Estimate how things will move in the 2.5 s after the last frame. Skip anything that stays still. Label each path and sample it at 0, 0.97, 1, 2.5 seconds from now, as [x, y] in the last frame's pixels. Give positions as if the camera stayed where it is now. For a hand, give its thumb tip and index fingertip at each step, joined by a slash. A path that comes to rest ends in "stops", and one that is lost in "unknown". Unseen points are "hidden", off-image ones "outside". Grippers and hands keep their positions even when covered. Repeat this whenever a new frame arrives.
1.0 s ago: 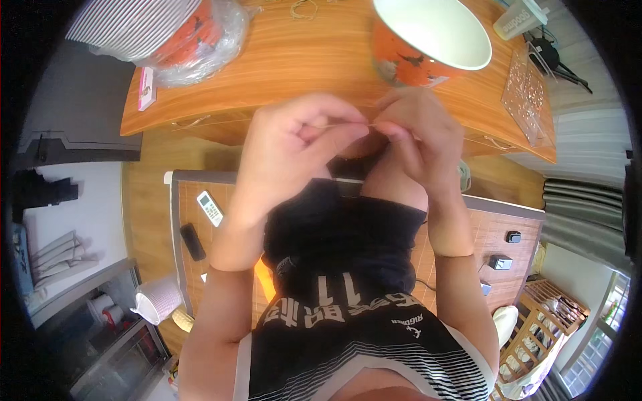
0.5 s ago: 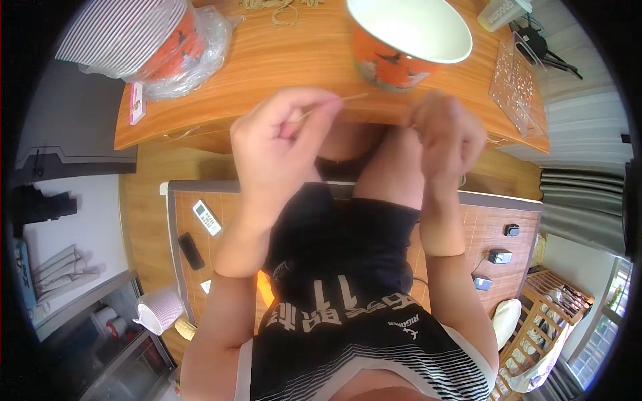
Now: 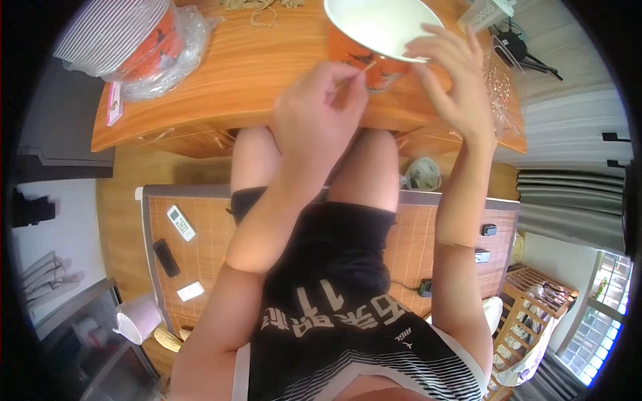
right hand: [421, 62]/[418, 52] [403, 62]/[398, 53] [407, 56]/[400, 47] [359, 100]/[361, 91]

